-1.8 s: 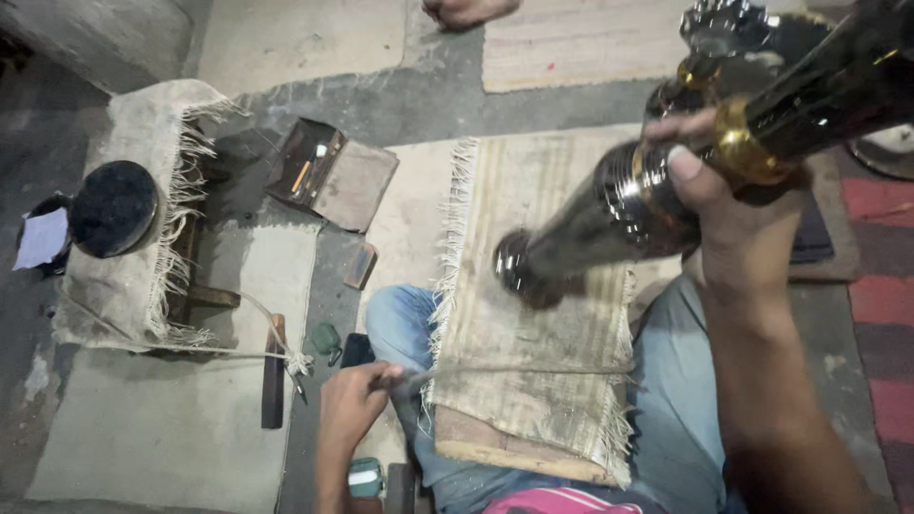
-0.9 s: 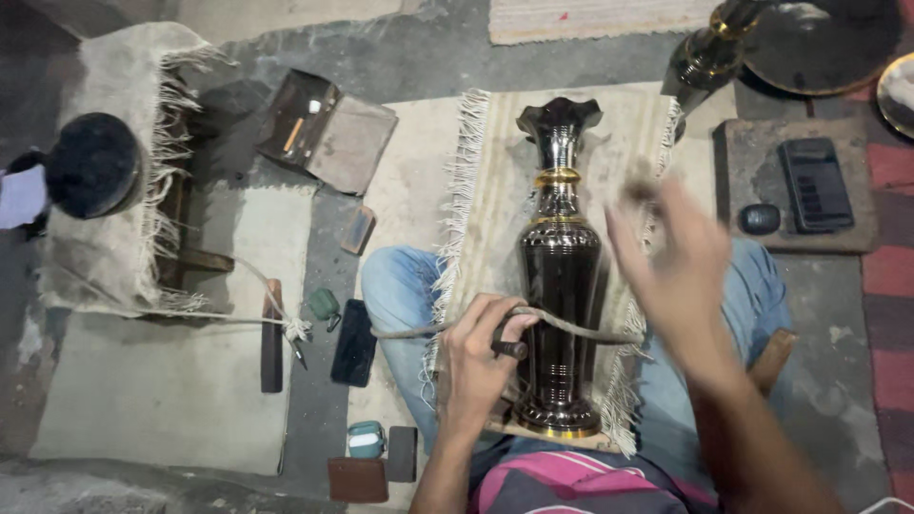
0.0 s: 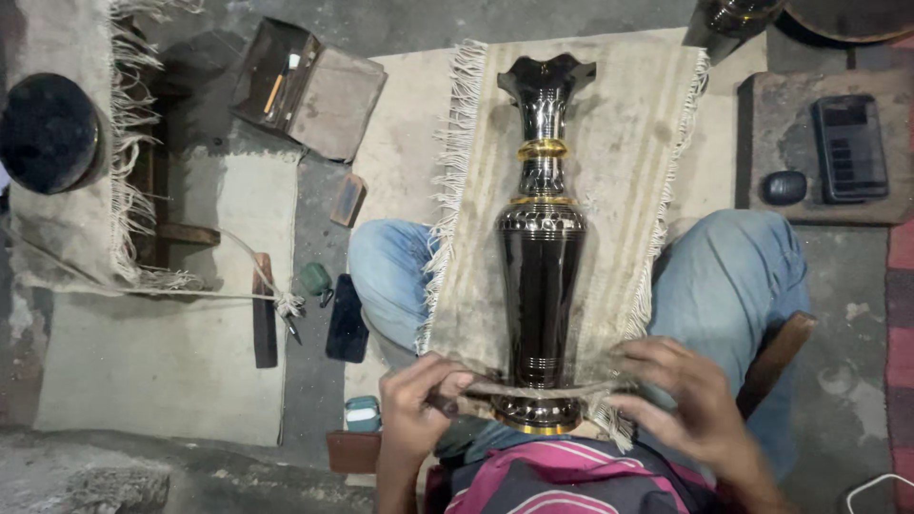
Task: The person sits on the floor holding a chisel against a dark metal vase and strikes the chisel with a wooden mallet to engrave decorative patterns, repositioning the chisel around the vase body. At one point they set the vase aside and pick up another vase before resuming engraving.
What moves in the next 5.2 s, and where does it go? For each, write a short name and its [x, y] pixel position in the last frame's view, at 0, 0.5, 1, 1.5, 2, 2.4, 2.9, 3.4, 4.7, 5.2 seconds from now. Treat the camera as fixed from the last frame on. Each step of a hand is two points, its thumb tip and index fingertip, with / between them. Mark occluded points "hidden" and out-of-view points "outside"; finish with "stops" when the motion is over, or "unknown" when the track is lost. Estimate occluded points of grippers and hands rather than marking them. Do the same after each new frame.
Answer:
black metal vase with gold bands: [541, 243] [553, 211] [547, 207] stops
dark metal chisel: [444, 404] [502, 407] [393, 318] [487, 280] [550, 305] [572, 309] [578, 312] [582, 318] stops
wooden mallet stick: [773, 364] [773, 364] [773, 364] [831, 348] [792, 289] [726, 300] [773, 316] [728, 317] [757, 332] [750, 333]
grey rope strap: [540, 391] [524, 350] [545, 357] stops
left hand: [470, 380]/[474, 370] [547, 406]/[510, 322] [416, 327]/[412, 312] [498, 314]/[494, 283] [529, 340]/[538, 302] [522, 345]/[561, 301] [522, 340]/[566, 300] [520, 353]/[566, 307] [527, 350]/[580, 314] [527, 353]/[569, 317]
right hand: [601, 417]/[598, 373] [558, 408]/[547, 372] [770, 363]/[786, 364] [826, 340]/[819, 335] [684, 324]/[700, 322] [659, 341]/[688, 337] [653, 347]/[679, 336] [645, 354]/[663, 333] [676, 352]/[699, 335] [650, 361]/[669, 345]

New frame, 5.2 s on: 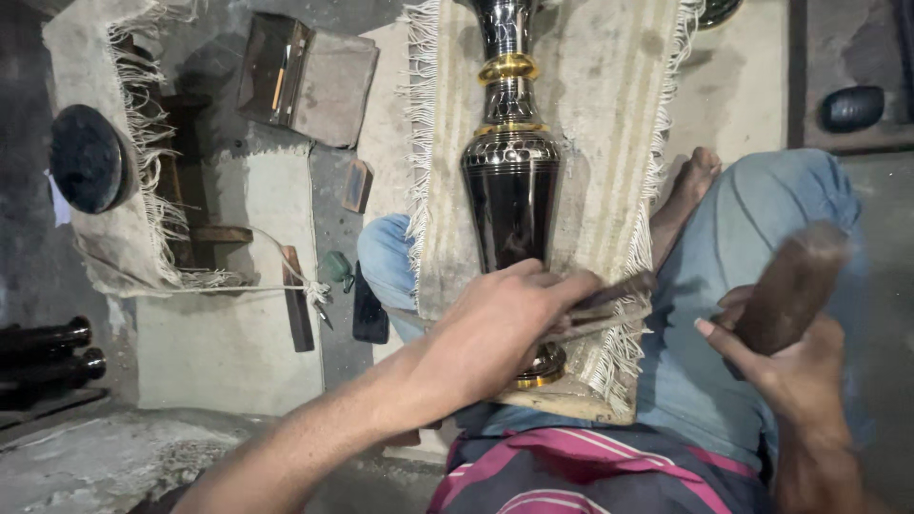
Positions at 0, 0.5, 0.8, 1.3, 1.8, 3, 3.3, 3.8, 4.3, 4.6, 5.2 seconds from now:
dark metal chisel: [607, 294] [603, 297] [604, 303] [585, 295] [596, 304] [607, 313] [600, 312] [535, 304] [578, 290] [607, 304] [628, 321]
wooden mallet stick: [785, 297] [766, 299] [695, 318] [800, 287] [712, 316] [776, 318] [832, 297] [636, 246] [778, 243] [887, 276] [832, 287]
left hand: [549, 327]/[593, 286] [548, 314]/[593, 287] [550, 315]/[592, 291] [538, 325]/[565, 290] [540, 330]/[573, 301] [545, 329]/[600, 294] [531, 334]/[585, 295] [524, 331]/[524, 299] [551, 326]/[563, 282] [561, 336]/[593, 292] [578, 345]/[608, 306]
right hand: [707, 325]/[730, 306] [691, 339]/[717, 331] [678, 353]/[700, 335] [702, 332]/[719, 318] [689, 355]/[707, 342] [730, 343]/[753, 341] [720, 317]/[744, 304] [737, 281]/[709, 221] [775, 296]/[765, 246] [790, 336]/[782, 278] [819, 352]/[822, 297]

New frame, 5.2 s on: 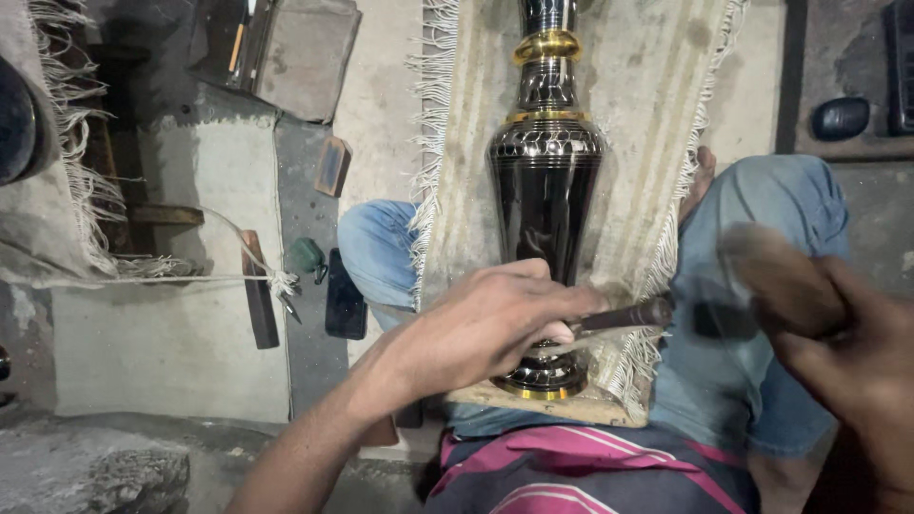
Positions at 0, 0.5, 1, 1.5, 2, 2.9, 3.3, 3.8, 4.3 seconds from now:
dark metal chisel: [620, 317] [620, 326] [568, 306] [531, 315] [613, 318] [614, 339] [577, 314] [529, 310] [561, 303]
wooden mallet stick: [785, 283] [843, 313] [682, 251] [643, 245] [892, 256] outside [866, 239] [592, 239] [711, 219]
left hand: [570, 340]/[600, 301] [567, 342]/[610, 308] [543, 333]/[553, 303] [543, 325]/[549, 308] [554, 344]/[590, 306] [546, 336]/[602, 313] [543, 330]/[564, 313] [545, 322]/[544, 309] [545, 331]/[561, 311]
right hand: [771, 342]/[777, 292] [752, 328]/[783, 300] [750, 286]/[734, 239] [784, 271]/[744, 208] [794, 291]/[800, 258] [831, 278]/[858, 274] [765, 290]/[759, 244] [713, 244]/[674, 179] [785, 275]/[747, 226]

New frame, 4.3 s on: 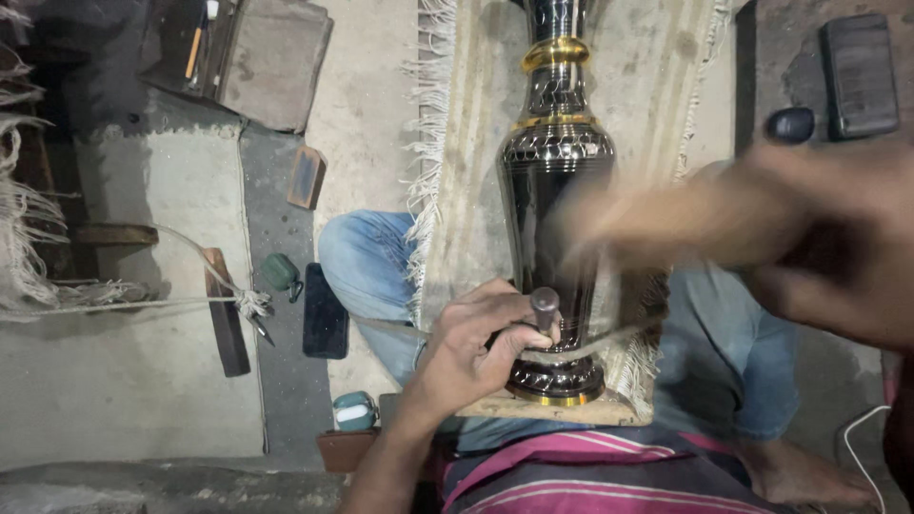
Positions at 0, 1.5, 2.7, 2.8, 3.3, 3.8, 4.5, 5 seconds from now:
dark metal chisel: [544, 308] hidden [520, 283] [536, 284] [512, 282] [550, 290] [532, 296] [530, 296]
wooden mallet stick: [678, 221] [644, 274] [672, 226] [650, 211] [643, 240] [638, 252] [732, 209] [651, 263]
left hand: [529, 337]/[544, 317] [522, 324]/[544, 315] [539, 318]/[524, 283] [537, 319]/[526, 280] [496, 321]/[501, 280] [496, 338]/[528, 282] [494, 343]/[513, 296] [494, 334]/[512, 291]
right hand: [746, 271]/[712, 227] [729, 281]/[699, 208] [591, 259]/[607, 205] [596, 262]/[616, 207] [678, 283]/[687, 185] [693, 278]/[702, 201] [680, 253]/[683, 228] [702, 295]/[710, 209]

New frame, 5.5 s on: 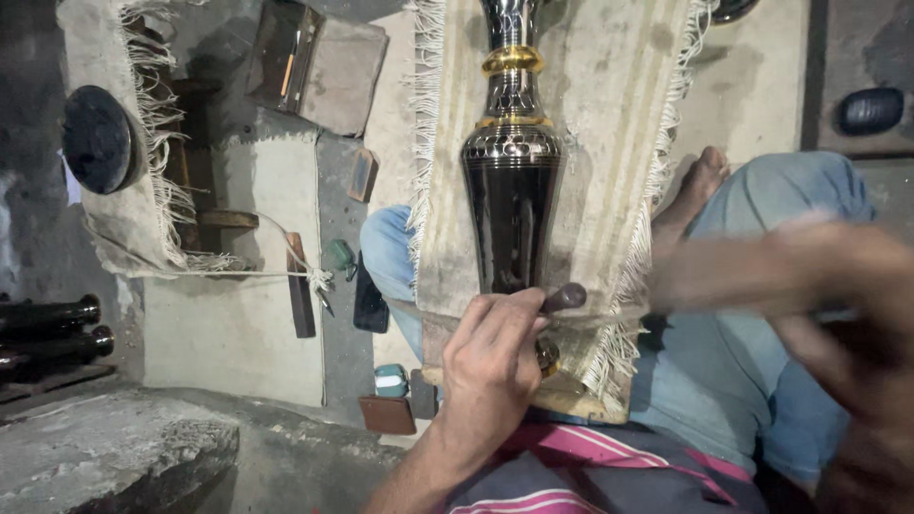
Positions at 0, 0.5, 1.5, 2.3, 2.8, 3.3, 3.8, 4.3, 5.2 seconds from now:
dark metal chisel: [563, 300] [594, 279] [577, 276] [529, 294] [547, 286] [588, 282] [605, 293] [537, 298] [549, 301]
wooden mallet stick: [757, 274] [801, 270] [792, 249] [648, 240] [753, 196] [741, 227] [848, 245] [641, 197] [602, 209]
left hand: [521, 327]/[536, 292] [544, 310]/[569, 269] [526, 316]/[554, 274] [527, 311]/[513, 279] [538, 319]/[532, 290] [546, 311]/[566, 266] [556, 317]/[583, 277] [538, 325]/[534, 297] [551, 316]/[544, 299]
right hand: [767, 299]/[767, 231] [739, 296]/[785, 255] [749, 289]/[735, 217] [760, 270]/[694, 173] [752, 273]/[707, 202] [774, 262]/[772, 195] [770, 276]/[790, 214] [709, 254]/[664, 187] [691, 261]/[643, 173]

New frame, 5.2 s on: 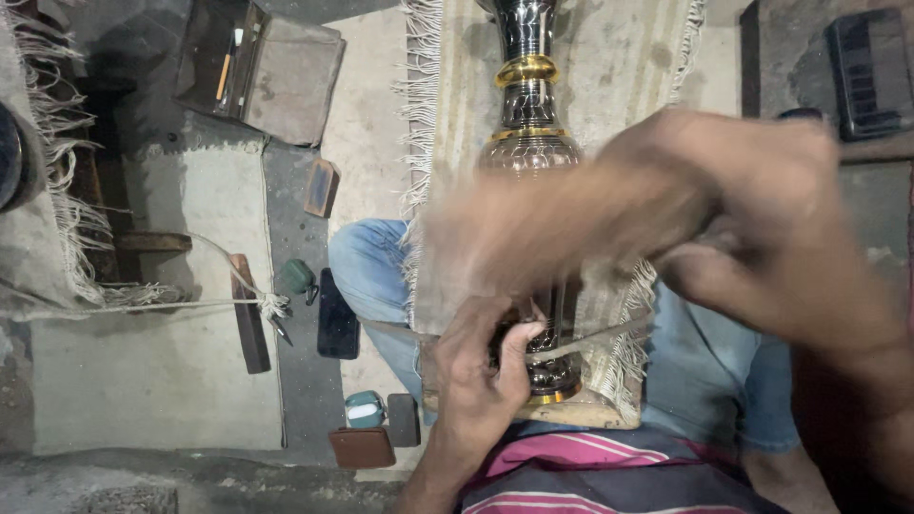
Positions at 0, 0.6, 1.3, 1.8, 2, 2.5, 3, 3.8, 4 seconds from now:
dark metal chisel: [523, 310] [566, 292] [527, 293] [513, 310] [498, 294] [535, 306] [573, 299] [507, 298] [500, 302]
wooden mallet stick: [586, 218] [679, 224] [591, 206] [526, 249] [493, 213] [560, 248] [714, 227] [497, 190] [480, 220]
left hand: [526, 325]/[518, 308] [535, 324]/[548, 295] [523, 325]/[523, 302] [525, 324]/[520, 311] [525, 320]/[517, 299] [534, 323]/[534, 304] [542, 323]/[558, 294] [533, 325]/[529, 309] [533, 324]/[523, 307]
right hand: [668, 265]/[626, 183] [731, 249]/[708, 183] [676, 237]/[633, 186] [616, 229]/[556, 174] [623, 261]/[505, 166] [708, 256]/[613, 179] [794, 261]/[795, 157] [651, 211]/[562, 183] [611, 215]/[525, 181]

